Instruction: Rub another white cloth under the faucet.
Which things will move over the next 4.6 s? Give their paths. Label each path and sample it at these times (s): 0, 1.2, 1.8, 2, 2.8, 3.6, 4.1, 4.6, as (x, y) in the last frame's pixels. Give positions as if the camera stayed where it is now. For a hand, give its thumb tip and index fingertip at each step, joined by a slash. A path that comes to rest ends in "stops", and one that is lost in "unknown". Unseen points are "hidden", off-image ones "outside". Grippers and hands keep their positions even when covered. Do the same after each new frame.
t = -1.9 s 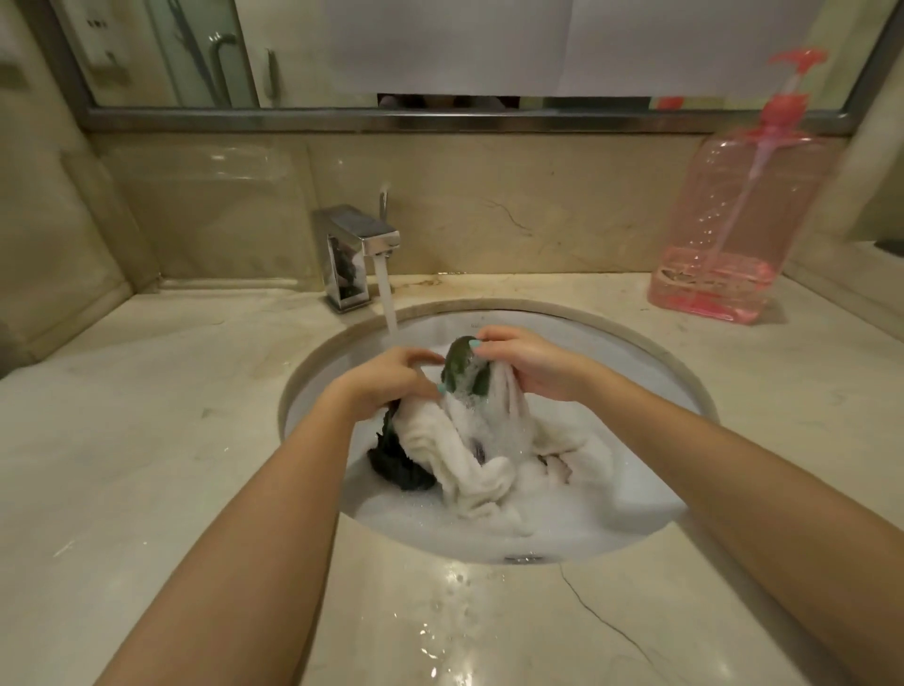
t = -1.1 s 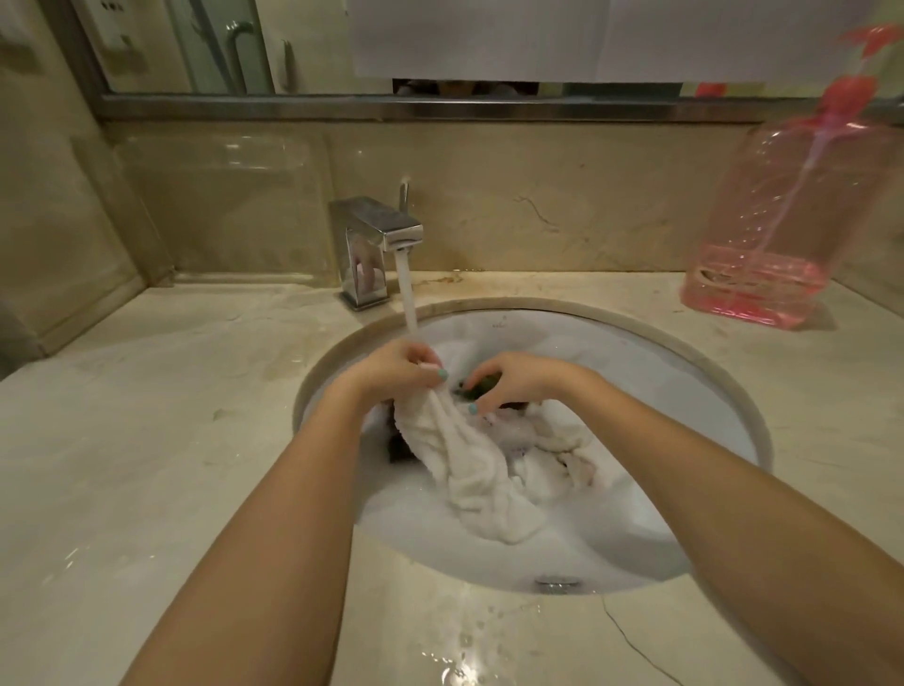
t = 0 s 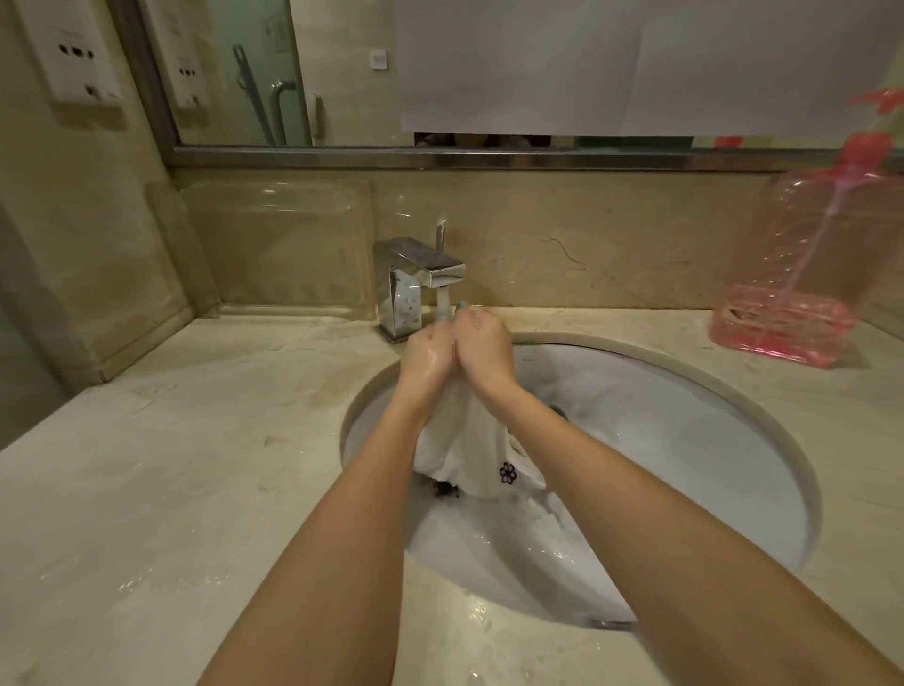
white cloth with black flower emblem: (466, 436) (486, 399) (470, 415) (469, 396) (450, 449) (473, 407) (462, 406) (462, 395)
left hand: (451, 325)/(468, 338) (468, 341)/(443, 330) (448, 329)/(448, 344) (421, 320)/(439, 338) (441, 346)/(452, 358) (444, 321)/(438, 317) (445, 338)/(442, 346) (430, 319)/(432, 312)
right hand: (462, 310)/(446, 336) (515, 340)/(503, 351) (489, 392)/(484, 390) (498, 334)/(484, 334) (444, 329)/(433, 346) (496, 336)/(506, 335) (485, 358)/(485, 361) (473, 324)/(465, 337)

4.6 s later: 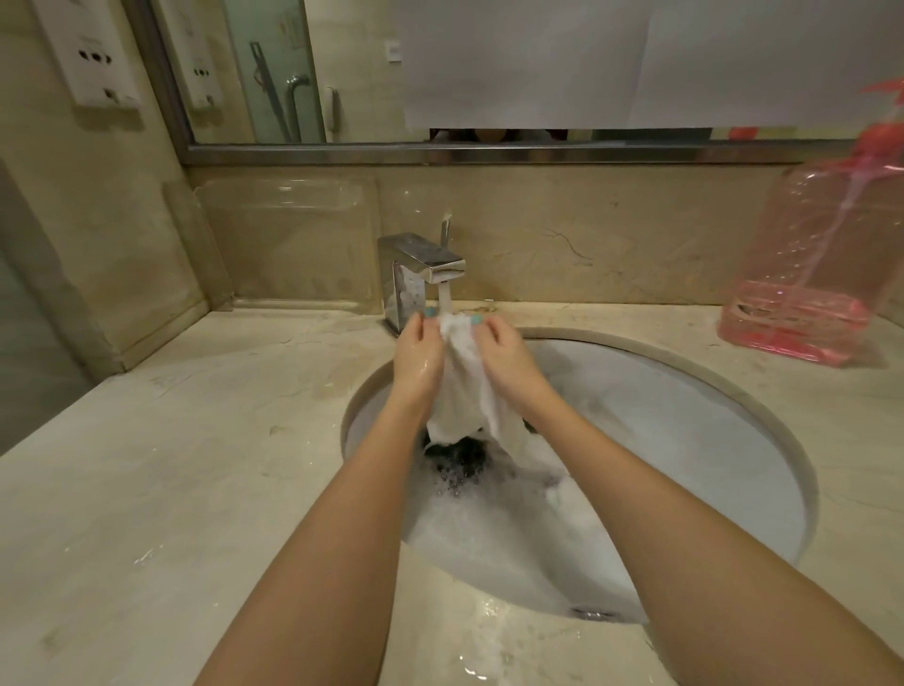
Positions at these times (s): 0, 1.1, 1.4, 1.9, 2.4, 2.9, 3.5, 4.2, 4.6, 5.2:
white cloth with black flower emblem: (463, 389) (461, 421) (449, 407) (491, 386) (458, 389) (457, 376) (464, 422) (480, 406) (458, 391) (479, 371)
left hand: (432, 314)/(436, 307) (449, 317)/(460, 341) (415, 311)/(429, 330) (447, 337)/(433, 348) (426, 307)/(440, 327) (410, 309)/(420, 324) (461, 315)/(473, 341) (478, 308)/(491, 337) (418, 298)/(432, 300) (483, 370)/(473, 355)
right hand: (474, 320)/(466, 332) (479, 327)/(461, 353) (459, 375)/(460, 377) (518, 301)/(515, 303) (478, 329)/(470, 338) (504, 296)/(494, 303) (478, 317)/(469, 340) (506, 301)/(500, 339) (456, 357)/(447, 375) (524, 281)/(513, 288)

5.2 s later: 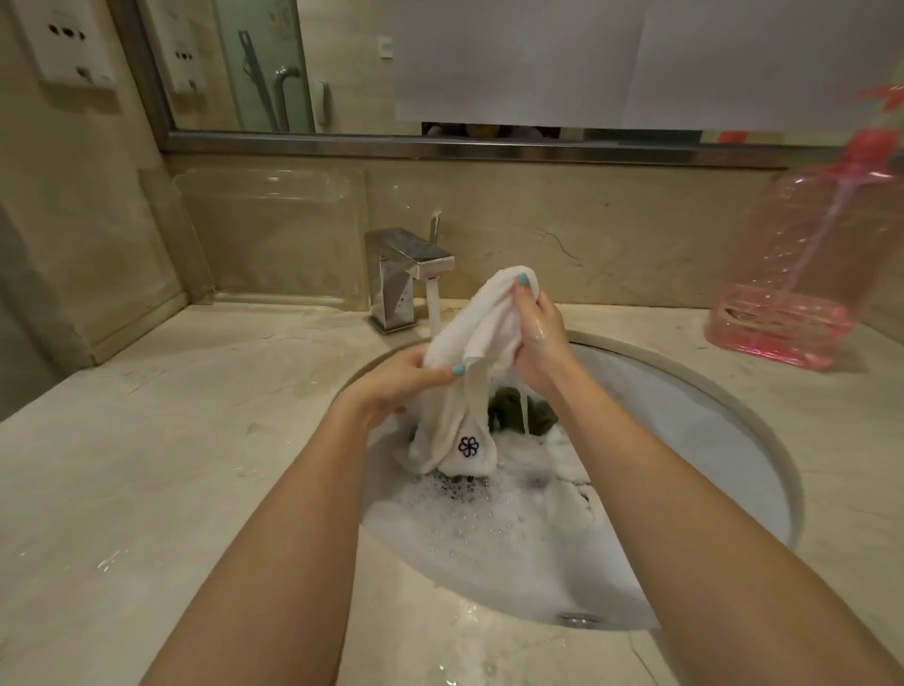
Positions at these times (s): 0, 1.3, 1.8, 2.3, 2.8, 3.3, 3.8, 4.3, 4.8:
white cloth with black flower emblem: (466, 371) (435, 400) (450, 382) (463, 364) (478, 343) (470, 366) (460, 381) (449, 397) (445, 403)
left hand: (471, 370)/(460, 354) (413, 313)/(430, 335) (421, 291)/(435, 315) (435, 304)/(436, 327) (435, 312)/(431, 315) (422, 305)/(408, 297) (403, 308)/(411, 312) (422, 320)/(440, 330) (415, 326)/(436, 342)
right hand: (514, 279)/(502, 287) (442, 318)/(429, 341) (466, 326)/(455, 346) (484, 320)/(484, 317) (535, 268)/(499, 301) (464, 348)/(463, 342) (439, 318)/(441, 331) (435, 329)/(437, 341) (433, 329)/(439, 343)

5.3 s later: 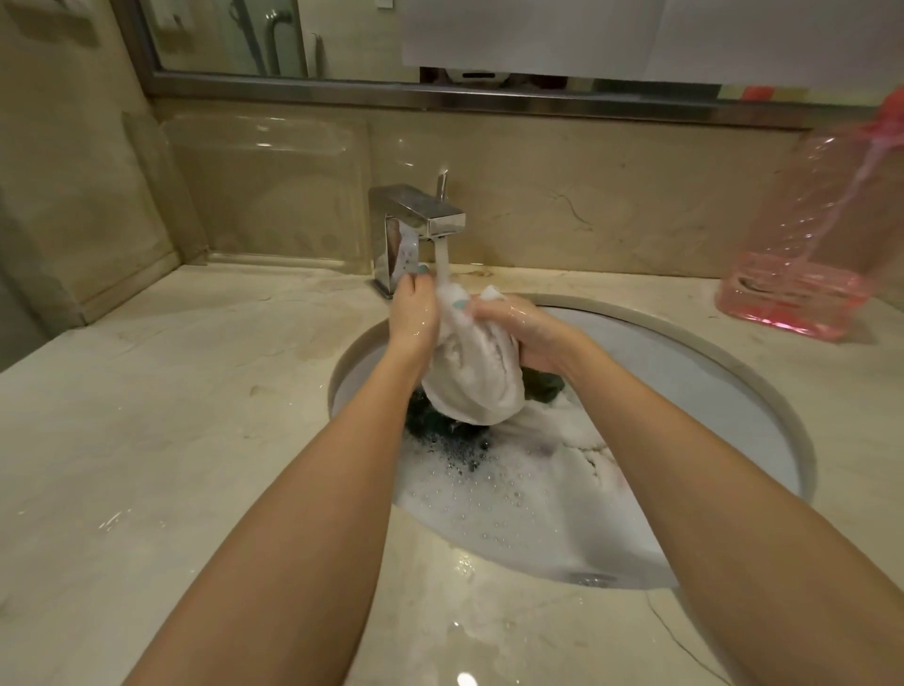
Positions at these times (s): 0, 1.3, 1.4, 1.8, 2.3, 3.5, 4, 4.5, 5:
white cloth with black flower emblem: (470, 365) (453, 357) (454, 360) (448, 363) (488, 344) (470, 345) (465, 353) (478, 339) (442, 341)
right hand: (452, 309)/(454, 317) (427, 291)/(436, 304) (440, 282)/(447, 298) (442, 295)/(455, 312) (527, 233)/(507, 276) (495, 262)/(486, 248) (501, 294)/(487, 291) (517, 260)/(508, 271) (479, 269)/(448, 274)

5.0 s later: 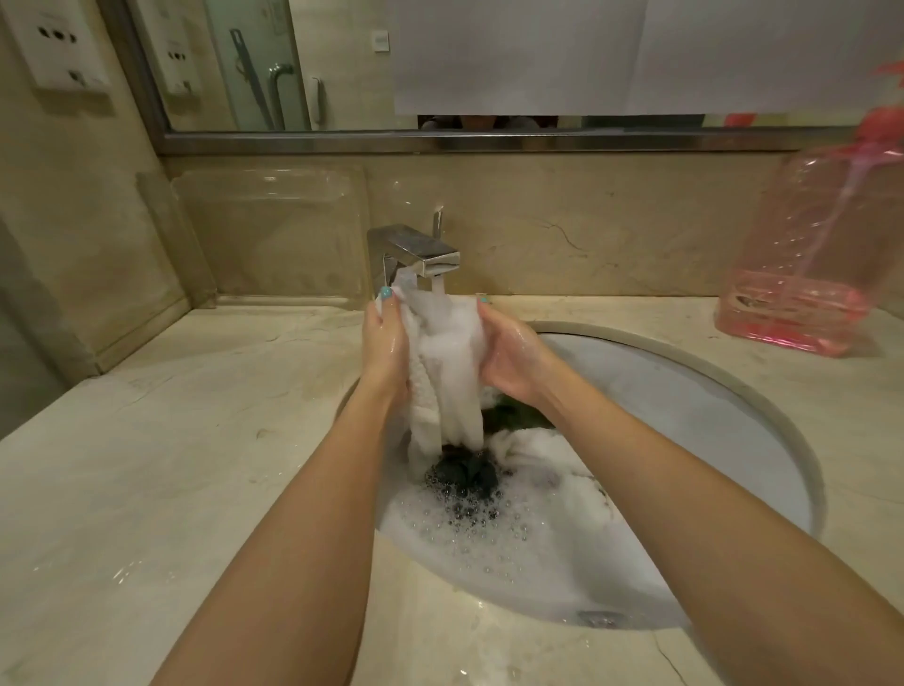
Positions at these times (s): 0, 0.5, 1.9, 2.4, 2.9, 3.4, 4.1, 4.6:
white cloth with black flower emblem: (444, 375) (483, 422) (457, 382) (481, 356) (498, 405) (447, 406) (465, 396) (469, 394)
left hand: (390, 288)/(401, 292) (483, 318)/(503, 339) (391, 281)/(415, 300) (459, 342)/(445, 322) (479, 314)/(496, 341) (418, 300)/(439, 323) (429, 289)/(450, 313) (422, 298)/(430, 320)
right hand: (476, 304)/(446, 309) (494, 307)/(477, 324) (466, 352)/(454, 345) (504, 280)/(496, 283) (518, 290)/(497, 326) (462, 302)/(454, 338) (461, 297)/(453, 342) (490, 317)/(502, 326)

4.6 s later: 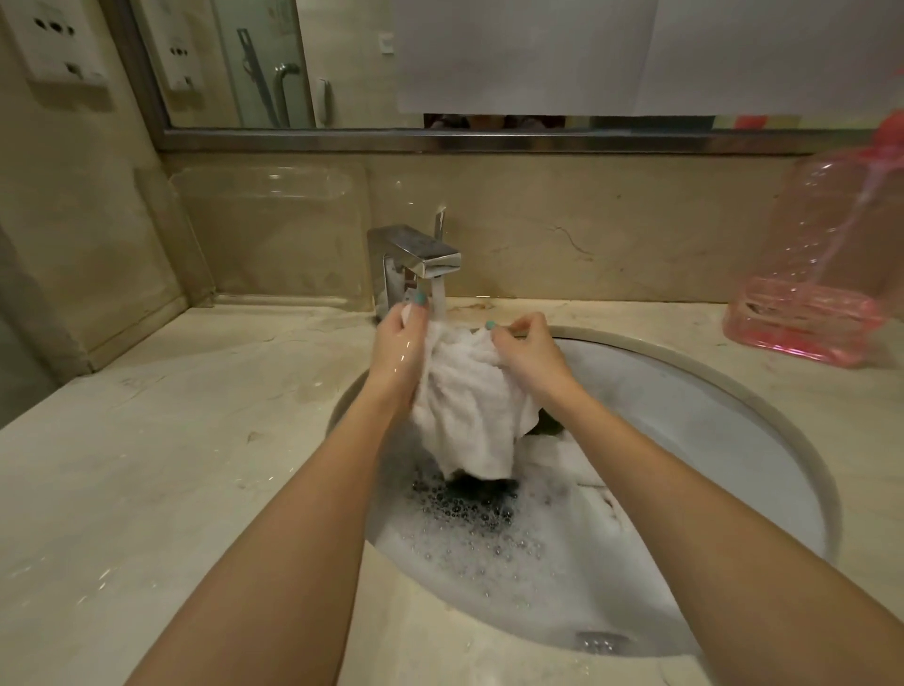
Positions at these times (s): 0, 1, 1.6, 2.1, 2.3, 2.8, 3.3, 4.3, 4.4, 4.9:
white cloth with black flower emblem: (469, 399) (471, 403) (471, 378) (437, 378) (451, 368) (460, 421) (457, 423) (480, 437) (475, 452) (499, 410)
left hand: (422, 299)/(430, 322) (472, 386)/(470, 385) (439, 326)/(430, 339) (387, 294)/(398, 306) (395, 295)/(404, 305) (447, 312)/(464, 332) (439, 300)/(456, 328) (459, 402)/(451, 386) (461, 437)/(446, 425) (474, 423)/(466, 429)
right hand: (492, 320)/(504, 330) (480, 342)/(480, 353) (506, 321)/(510, 336) (449, 346)/(443, 378) (486, 303)/(475, 321) (477, 308)/(463, 334) (469, 311)/(461, 337) (504, 371)/(500, 365) (489, 405)/(489, 398) (529, 312)/(536, 317)

